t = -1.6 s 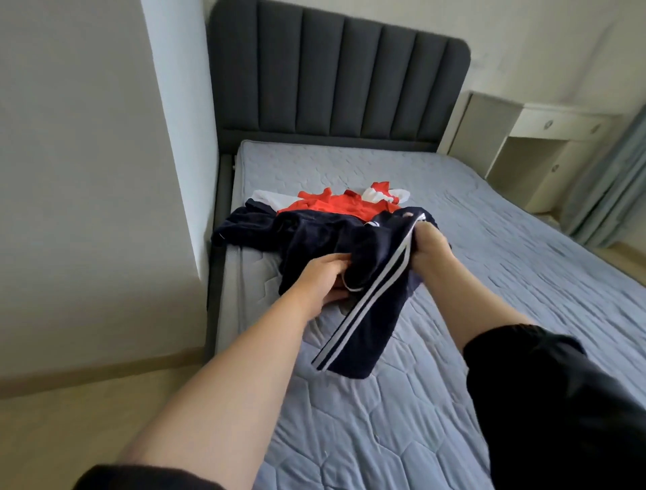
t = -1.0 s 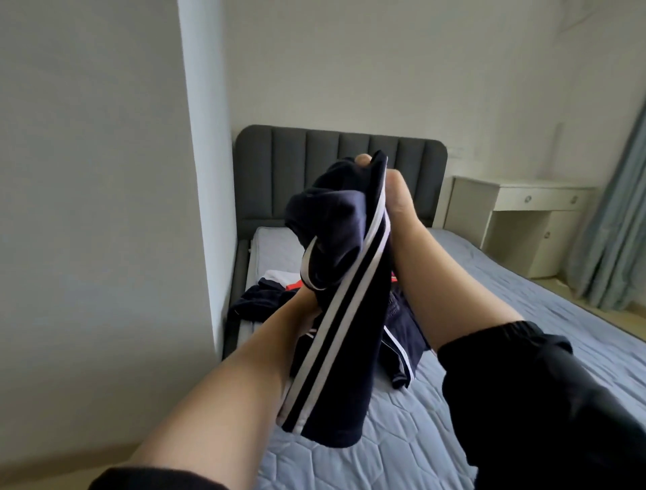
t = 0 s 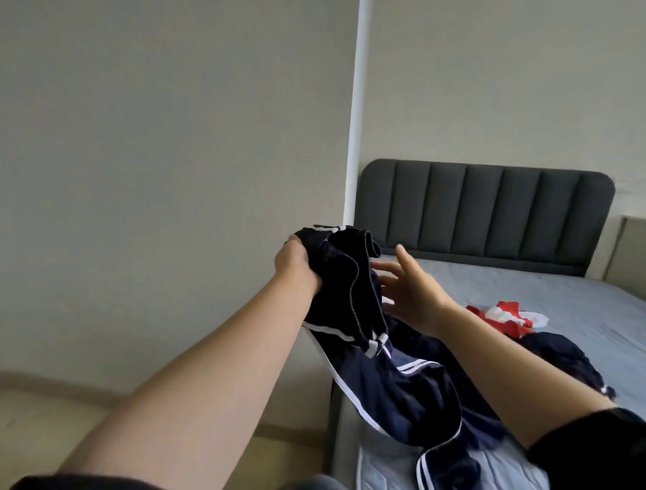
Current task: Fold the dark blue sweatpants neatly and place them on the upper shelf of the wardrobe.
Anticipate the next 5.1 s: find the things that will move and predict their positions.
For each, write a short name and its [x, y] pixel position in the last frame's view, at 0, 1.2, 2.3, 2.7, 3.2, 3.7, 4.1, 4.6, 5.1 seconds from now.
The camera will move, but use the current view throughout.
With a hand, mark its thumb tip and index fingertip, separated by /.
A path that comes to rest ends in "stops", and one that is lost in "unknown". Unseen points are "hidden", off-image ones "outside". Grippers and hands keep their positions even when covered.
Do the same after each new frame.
dark blue sweatpants with white side stripes: [378, 359] [159, 356] [171, 327] [173, 339] [173, 325] [179, 329] [197, 322] [194, 330] [184, 334]
left hand: [303, 236]/[312, 236] [109, 251]/[120, 242] [50, 175]/[57, 179] [68, 223]/[102, 217] [76, 205]/[90, 199] [179, 193]/[178, 183] [159, 206]/[176, 211] [182, 178]/[181, 188] [159, 208]/[140, 214]
right hand: [392, 249]/[363, 268] [157, 194]/[168, 239] [279, 195]/[274, 190] [245, 209]/[239, 218] [216, 206]/[225, 185] [181, 216]/[169, 212] [197, 207]/[192, 199] [203, 207]/[211, 197] [217, 212]/[214, 206]

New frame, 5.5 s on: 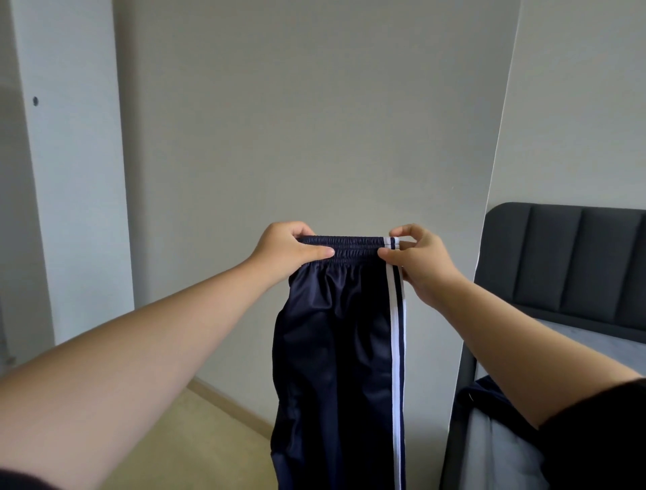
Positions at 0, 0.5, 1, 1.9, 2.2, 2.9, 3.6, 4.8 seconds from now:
dark blue sweatpants with white side stripes: [338, 374] [348, 377] [338, 382] [517, 330] outside outside outside outside
left hand: [332, 250]/[317, 247] [352, 252]/[354, 236] [373, 275]/[409, 332] [488, 331]/[496, 319] outside outside outside outside
right hand: [377, 252]/[387, 238] [366, 278]/[371, 284] [385, 211]/[382, 213] outside outside unknown

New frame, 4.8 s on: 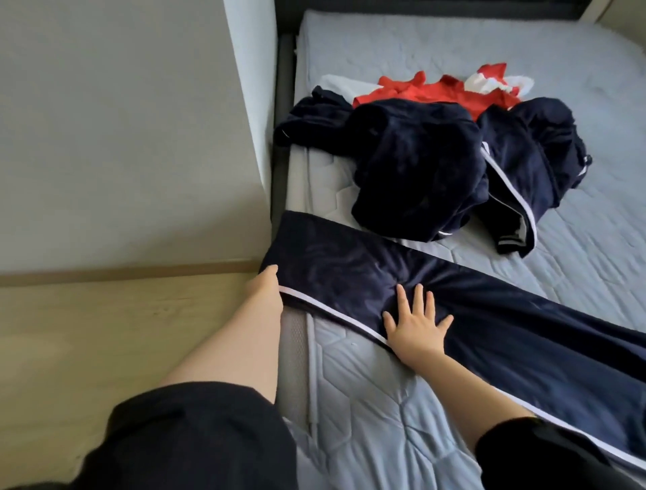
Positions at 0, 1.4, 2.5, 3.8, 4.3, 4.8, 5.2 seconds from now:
dark blue sweatpants with white side stripes: [464, 328] [494, 334] [495, 356] [484, 376] [463, 358] [477, 355] [505, 363]
left hand: [278, 267]/[278, 276] [325, 264]/[324, 269] [340, 337]/[378, 348] [322, 282]/[320, 274] [277, 293]/[268, 295] [269, 293]/[233, 274] [407, 358]/[423, 311]
right hand: [386, 311]/[400, 285] [414, 302]/[415, 297] [417, 292]/[415, 300] [420, 282]/[420, 294] [418, 271]/[434, 256] [434, 285]/[453, 264] [511, 320]/[511, 321]

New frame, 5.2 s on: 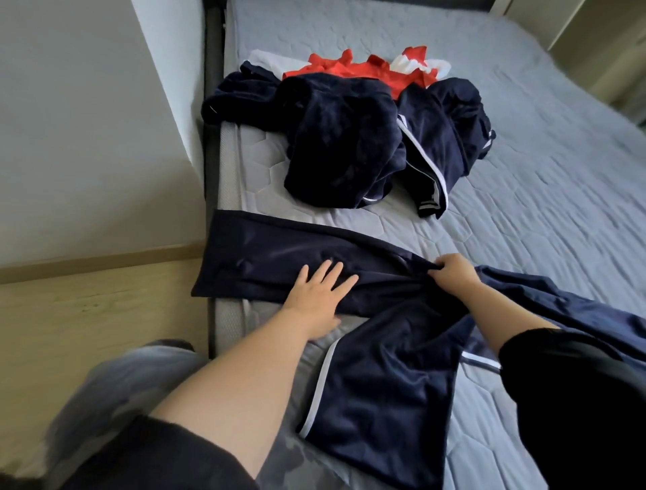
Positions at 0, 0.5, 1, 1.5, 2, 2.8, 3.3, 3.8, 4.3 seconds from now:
dark blue sweatpants with white side stripes: [424, 308] [425, 303] [438, 311] [441, 313] [424, 302] [450, 293] [442, 294] [417, 287] [397, 286]
left hand: [341, 314]/[353, 271] [333, 300]/[346, 301] [358, 305]/[351, 309] [349, 304]/[346, 291] [327, 288]/[333, 277] [363, 323]/[378, 324] [250, 254]/[254, 240] [219, 235]/[232, 230] [190, 223]/[207, 227]
right hand: [429, 273]/[430, 274] [442, 268]/[446, 270] [462, 315]/[464, 309] [446, 320]/[457, 348] [422, 252]/[407, 261] [401, 256]/[391, 274] [377, 268]/[373, 270] [294, 284]/[308, 248] [254, 274]/[248, 241]

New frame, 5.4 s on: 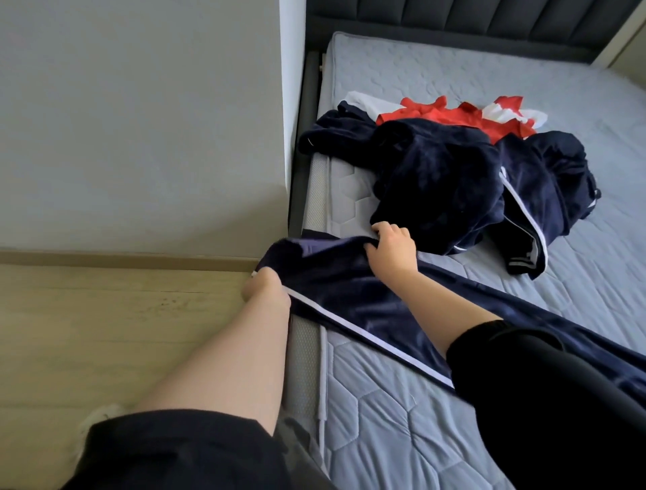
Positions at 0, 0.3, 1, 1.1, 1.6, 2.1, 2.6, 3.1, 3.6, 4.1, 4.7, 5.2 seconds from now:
dark blue sweatpants with white side stripes: [444, 323] [449, 320] [434, 313] [433, 315] [410, 312] [404, 310] [354, 305] [407, 320] [468, 345] [476, 352] stops
left hand: [273, 274]/[273, 275] [288, 283]/[286, 280] [290, 282]/[284, 287] [294, 277]/[287, 288] [294, 251]/[294, 264] [304, 263]/[304, 279] [226, 250]/[223, 257] [305, 274]/[302, 256] [429, 316]/[426, 285] [446, 342]/[453, 309] [408, 313]/[407, 284] [500, 399]/[498, 360]
right hand: [367, 242]/[375, 226] [373, 259]/[385, 242] [352, 256]/[363, 242] [359, 252]/[372, 247] [348, 248]/[355, 256] [351, 251]/[359, 261] [299, 225]/[304, 233] [364, 254]/[360, 248] [485, 295]/[499, 289] [534, 295]/[536, 287] [448, 347]/[453, 319] [628, 436]/outside

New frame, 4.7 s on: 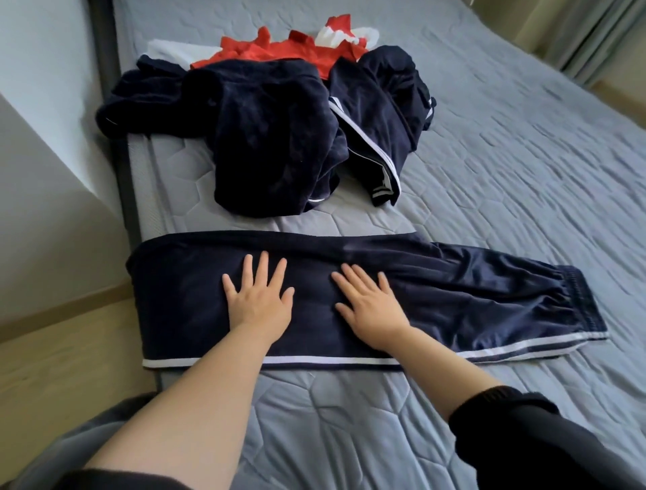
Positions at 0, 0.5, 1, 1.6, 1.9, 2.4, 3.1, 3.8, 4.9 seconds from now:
dark blue sweatpants with white side stripes: [348, 300] [348, 300] [360, 305] [311, 302] [305, 303] [298, 301] [293, 299] [305, 301] [303, 297]
left hand: [289, 285]/[280, 255] [390, 330]/[382, 293] [365, 321]/[364, 286] [362, 283]/[364, 281] [367, 304]/[356, 284] [351, 306]/[341, 278] [347, 305]/[340, 276] [370, 303]/[356, 277] [304, 252]/[325, 272]
right hand: [336, 301]/[335, 270] [489, 309]/[506, 292] [548, 311]/[553, 329] [432, 353]/[419, 330] [429, 327]/[416, 325] [461, 363]/[454, 341] [409, 281]/[405, 269] [450, 298]/[457, 302] [429, 270]/[424, 275]

